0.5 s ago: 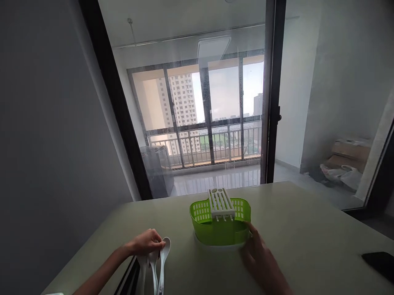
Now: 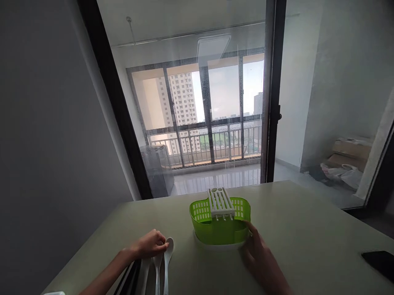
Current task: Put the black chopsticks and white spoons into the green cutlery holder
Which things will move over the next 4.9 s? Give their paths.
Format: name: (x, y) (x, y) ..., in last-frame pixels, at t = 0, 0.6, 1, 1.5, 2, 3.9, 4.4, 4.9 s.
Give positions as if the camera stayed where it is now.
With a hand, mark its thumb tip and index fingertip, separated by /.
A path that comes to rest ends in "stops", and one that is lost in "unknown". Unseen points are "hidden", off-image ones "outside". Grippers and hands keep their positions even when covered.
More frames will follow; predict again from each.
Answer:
green cutlery holder: (220, 221) (220, 221) (220, 221) (220, 220) (172, 211) (159, 213) stops
left hand: (171, 246)/(156, 250) (171, 238)/(162, 243) (214, 217)/(217, 203) (243, 224)/(232, 207) (172, 204)/(173, 191) (234, 257)/(230, 238) unknown
right hand: (246, 244)/(245, 223) (245, 242)/(244, 223) (245, 243)/(245, 225) (243, 244)/(244, 226) (243, 246)/(244, 224) (246, 253)/(237, 234) unknown

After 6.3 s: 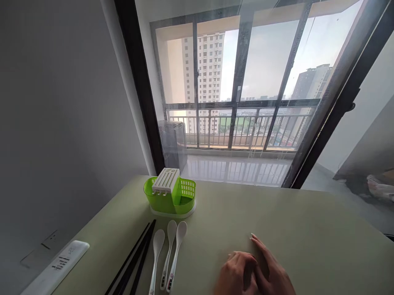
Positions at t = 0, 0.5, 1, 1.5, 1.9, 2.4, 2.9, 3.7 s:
bunch of black chopsticks: (135, 260) (135, 260) (135, 260) (135, 260) (129, 272) (123, 269) (119, 267) (119, 271)
left hand: (251, 281)/(258, 268) (254, 273)/(260, 271) (269, 282)/(266, 265) outside/(263, 260) (268, 290)/(264, 261) outside/(267, 263) outside/(262, 275) outside/(260, 273)
right hand: (255, 261)/(252, 240) (251, 249)/(243, 235) (201, 274)/(193, 251) unknown

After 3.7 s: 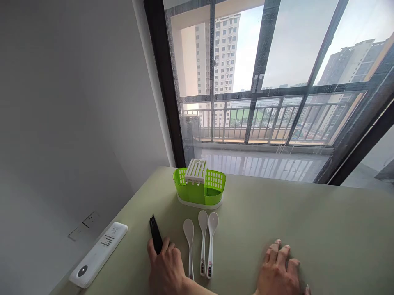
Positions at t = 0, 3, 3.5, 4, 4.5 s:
bunch of black chopsticks: (158, 247) (268, 236) (272, 252) (284, 264) outside
left hand: outside/(301, 266) outside outside outside (285, 260)/(294, 261)
right hand: (157, 269)/(150, 239) (256, 216)/(256, 224) (259, 233)/(262, 247) (268, 245)/(276, 265) unknown

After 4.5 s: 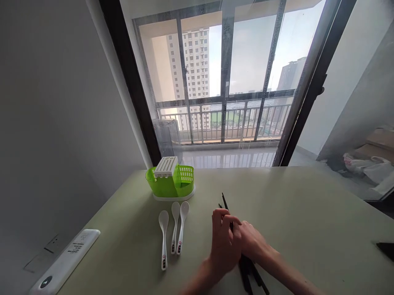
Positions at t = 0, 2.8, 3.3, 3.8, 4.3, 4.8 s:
bunch of white spoons: (174, 231) (184, 220) (189, 223) (266, 223) (270, 215) (267, 219)
bunch of black chopsticks: (241, 254) (228, 235) stops
left hand: (233, 227)/(239, 226) (184, 229)/(181, 224) (190, 234)/(186, 230) (260, 237)/(261, 231) (277, 244)/(273, 229) (207, 173)/(205, 165)

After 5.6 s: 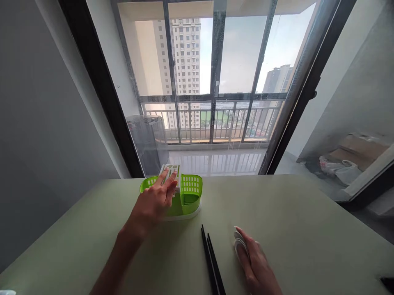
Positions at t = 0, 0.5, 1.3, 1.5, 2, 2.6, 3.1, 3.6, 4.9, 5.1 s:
green cutlery holder: (172, 195) (220, 199) (225, 206) stops
bunch of white spoons: (241, 248) (253, 255) (240, 261) (240, 263) (242, 283) outside outside stops
bunch of black chopsticks: (212, 262) (212, 262) (212, 262) (212, 262) (216, 277) (216, 285) outside stops
left hand: (175, 181)/(177, 173) (237, 191)/(234, 179) (197, 241)/(202, 245) (200, 251)/(204, 244) (210, 271)/(210, 249) (210, 271)/(211, 254) (201, 250)/(203, 244) (198, 242)/(198, 240) stops
right hand: (240, 246)/(236, 230) (240, 247)/(234, 231) (243, 258)/(236, 242) (243, 257)/(237, 242) (241, 258)/(237, 247) (242, 256)/(240, 243) (240, 255)/(235, 243) (223, 267)/(224, 269) (218, 264)/(216, 265) (219, 265)/(216, 262)

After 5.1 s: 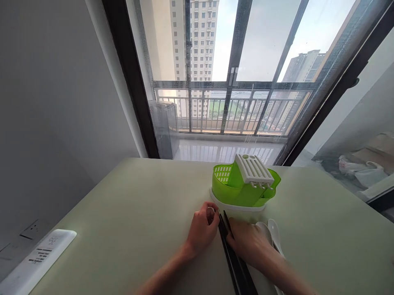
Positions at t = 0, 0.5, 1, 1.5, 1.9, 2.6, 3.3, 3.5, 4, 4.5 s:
pair of black chopsticks: hidden (239, 253) (248, 229) (249, 233) (253, 232) (252, 224) (267, 151) (243, 146) (228, 163) (230, 161)
left hand: (219, 211)/(219, 212) (218, 211)/(218, 212) (223, 216)/(234, 228) (245, 250)/(245, 245) (248, 251)/(247, 248) (244, 245)/(241, 239) (213, 204)/(213, 197) (197, 196)/(199, 195) (194, 196)/(199, 198) (208, 199)/(206, 209)
right hand: (235, 232)/(232, 230) (237, 233)/(234, 237) (250, 225)/(255, 231) (253, 233)/(253, 234) (256, 232)/(256, 233) (268, 213)/(267, 215) (303, 104)/(298, 114) (258, 111)/(261, 122) (230, 139)/(234, 144) (227, 187)/(229, 189)

